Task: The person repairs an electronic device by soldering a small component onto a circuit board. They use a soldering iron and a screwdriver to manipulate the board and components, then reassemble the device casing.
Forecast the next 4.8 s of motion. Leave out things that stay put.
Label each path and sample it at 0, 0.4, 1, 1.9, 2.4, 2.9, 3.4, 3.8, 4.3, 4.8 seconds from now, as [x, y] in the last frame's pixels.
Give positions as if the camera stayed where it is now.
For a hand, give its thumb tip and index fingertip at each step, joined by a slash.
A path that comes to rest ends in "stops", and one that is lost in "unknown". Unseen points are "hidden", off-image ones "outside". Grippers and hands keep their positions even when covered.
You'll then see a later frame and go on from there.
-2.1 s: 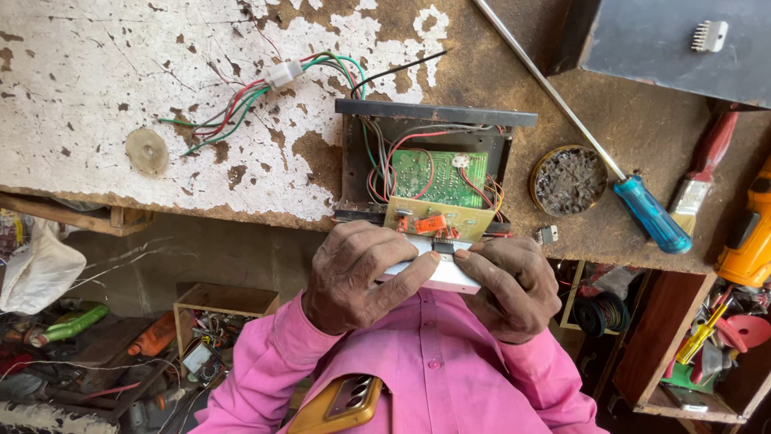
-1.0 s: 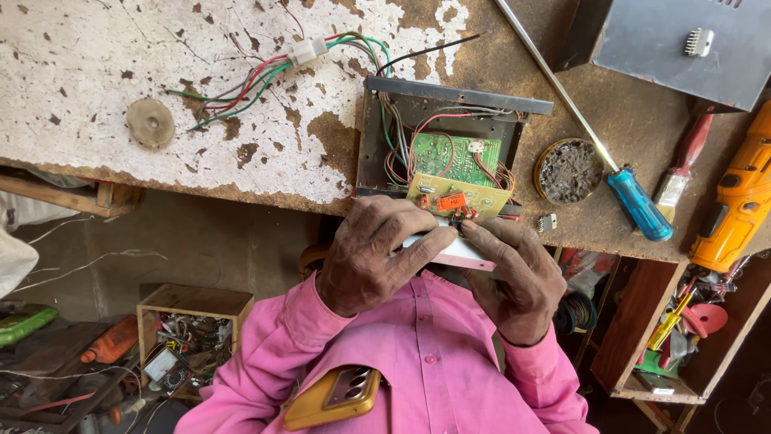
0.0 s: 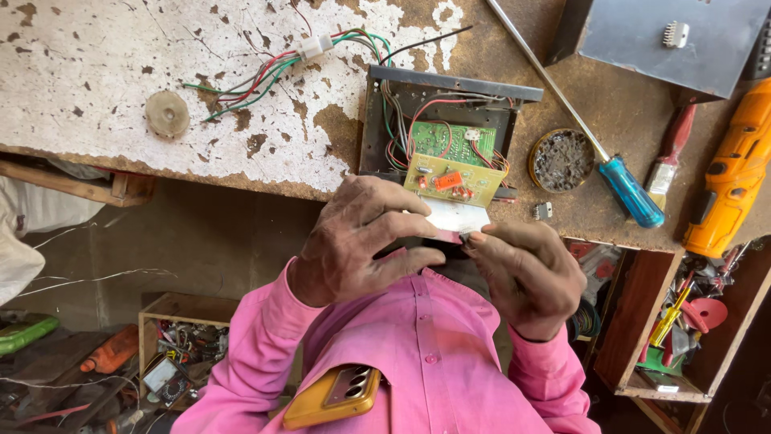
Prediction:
black multi-pin IC chip: [466, 237] [468, 288] [470, 317] [473, 318] [472, 315] stops
left hand: [438, 259]/[435, 230] [450, 300]/[447, 286] [458, 323]/[456, 311] [457, 324]/[459, 313] [456, 322]/[459, 309] stops
right hand: [472, 247]/[479, 231] [471, 305]/[471, 300] [474, 335]/[473, 325] [475, 334]/[478, 323] [477, 337]/[478, 321] [478, 335]/[477, 322] [480, 334]/[479, 322] [476, 326]/[480, 318] [480, 330]/[478, 321] [479, 332]/[479, 323]

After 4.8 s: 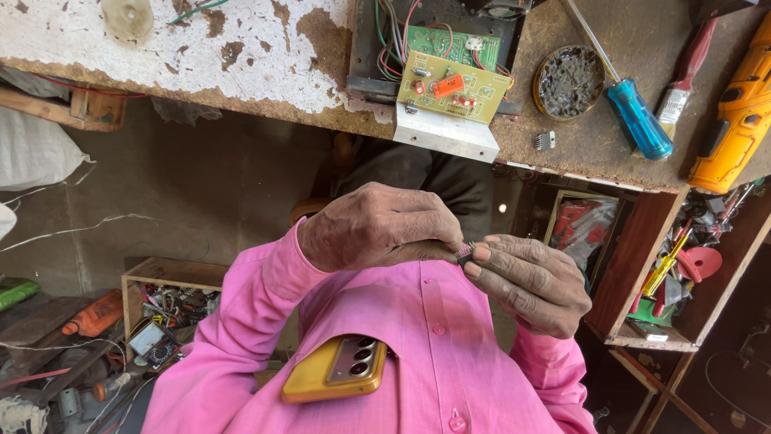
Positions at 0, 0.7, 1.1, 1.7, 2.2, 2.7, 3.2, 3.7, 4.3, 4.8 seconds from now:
black multi-pin IC chip: [464, 254] [464, 254] [465, 257] [482, 250] [487, 168] [496, 171] [501, 168] [500, 167] [499, 168] [511, 175]
yellow circuit board with aluminium heatsink: [449, 104] [449, 104] [449, 104] [449, 104] [454, 121] [465, 133] [471, 137] stops
left hand: [447, 262]/[454, 246] [446, 260]/[452, 243] [442, 261]/[458, 232] [429, 238]/[425, 221] [421, 165]/[427, 146] [439, 184]/[449, 172] [448, 184]/[456, 173] [449, 187]/[455, 175] [447, 183]/[454, 174] [455, 191]/[467, 176]
right hand: [472, 278]/[472, 267] [467, 274]/[471, 262] [467, 279]/[470, 270] [478, 260]/[490, 260] [507, 191]/[508, 163] [513, 201]/[509, 166] [517, 199]/[515, 168] [515, 198]/[516, 172] [522, 207]/[509, 168] [534, 205]/[528, 172]

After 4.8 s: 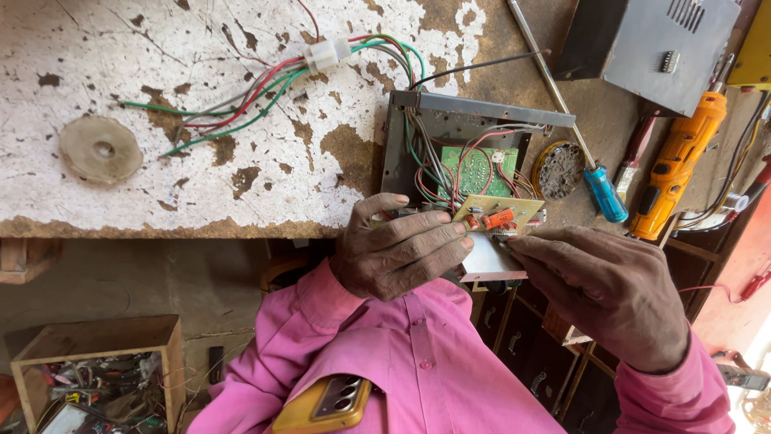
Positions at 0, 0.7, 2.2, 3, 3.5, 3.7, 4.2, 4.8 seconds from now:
black multi-pin IC chip: [502, 239] [494, 236] [392, 231] [361, 245] [367, 246] [361, 250] [356, 251] [353, 246]
yellow circuit board with aluminium heatsink: [495, 235] [488, 232] [411, 226] [386, 239] [391, 242] [386, 244] [379, 245] [374, 240]
left hand: [452, 255]/[468, 247] [447, 256]/[458, 243] [393, 280]/[398, 233] [357, 292]/[381, 259] [359, 287]/[392, 260] [351, 289]/[375, 274] [349, 289]/[368, 270] [344, 283]/[357, 269]
right hand: [525, 266]/[519, 238] [519, 268]/[505, 234] [361, 245]/[362, 230] stops

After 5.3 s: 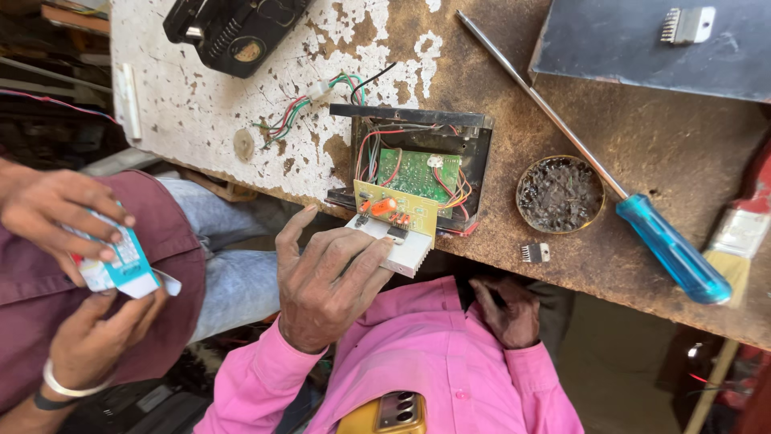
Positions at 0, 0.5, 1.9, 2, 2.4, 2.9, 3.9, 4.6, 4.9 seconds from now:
black multi-pin IC chip: [398, 231] [429, 223] [468, 228] [469, 229] [470, 232] [468, 233] [488, 237] [495, 243] [498, 246]
yellow circuit board with aluminium heatsink: [393, 225] [424, 215] [470, 218] [469, 220] [469, 223] [469, 225] [479, 227] [487, 232] [476, 233]
left hand: [391, 259]/[387, 241] [426, 253]/[418, 231] [466, 265]/[453, 239] [466, 266]/[453, 240] [468, 270]/[454, 240] [466, 273]/[454, 241] [471, 269]/[463, 246] [475, 280]/[470, 254] [476, 275]/[473, 255]
right hand: [467, 270]/[472, 260] [454, 294]/[476, 236] [484, 277]/[509, 230] [480, 278]/[508, 231] [476, 279]/[504, 234] [476, 281]/[504, 237] [502, 293]/[522, 239] [512, 294]/[516, 236] [511, 311]/[528, 239]

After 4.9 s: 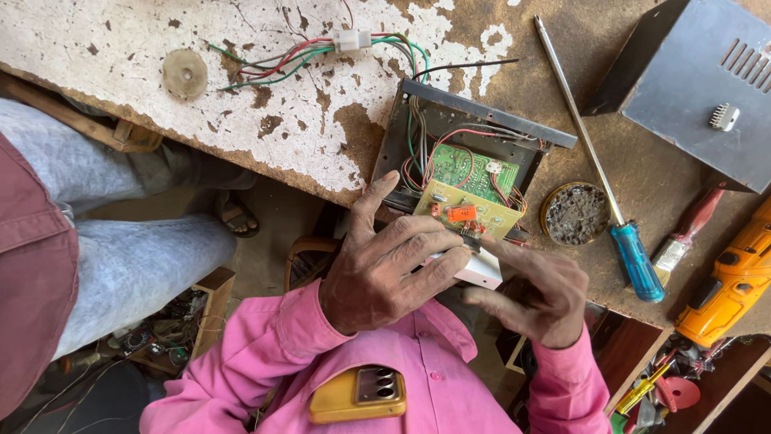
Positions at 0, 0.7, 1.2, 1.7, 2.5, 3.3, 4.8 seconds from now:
left hand: [458, 270]/[463, 252] [452, 274]/[455, 252] [454, 277]/[458, 250] [445, 274]/[454, 255] [447, 276]/[457, 259] [449, 276]/[456, 253] [465, 274]/[478, 249]
right hand: [466, 299]/[489, 236] [458, 288]/[481, 253] [457, 288]/[480, 252] [456, 287]/[476, 249] [458, 292]/[479, 255] [457, 297]/[477, 256] [503, 274]/[507, 241]

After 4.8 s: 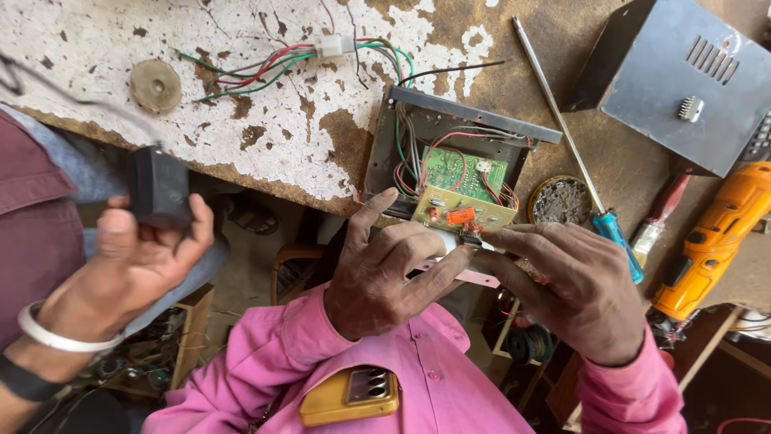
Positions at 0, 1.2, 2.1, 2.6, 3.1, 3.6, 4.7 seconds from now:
black multi-pin IC chip: [471, 239] [495, 241] [494, 236] [506, 238] [467, 311] [461, 309] [461, 320]
left hand: [456, 271]/[468, 246] [460, 258]/[452, 235] [454, 250]/[454, 229] [460, 256]/[446, 222] [459, 341]/[470, 305] [458, 329]/[469, 311] [453, 331]/[467, 319]
right hand: [492, 268]/[495, 236] [519, 278]/[505, 244] [513, 266]/[502, 237] [526, 265]/[527, 247] [476, 316]/[477, 311] [456, 312]/[459, 305] [463, 314]/[472, 308]

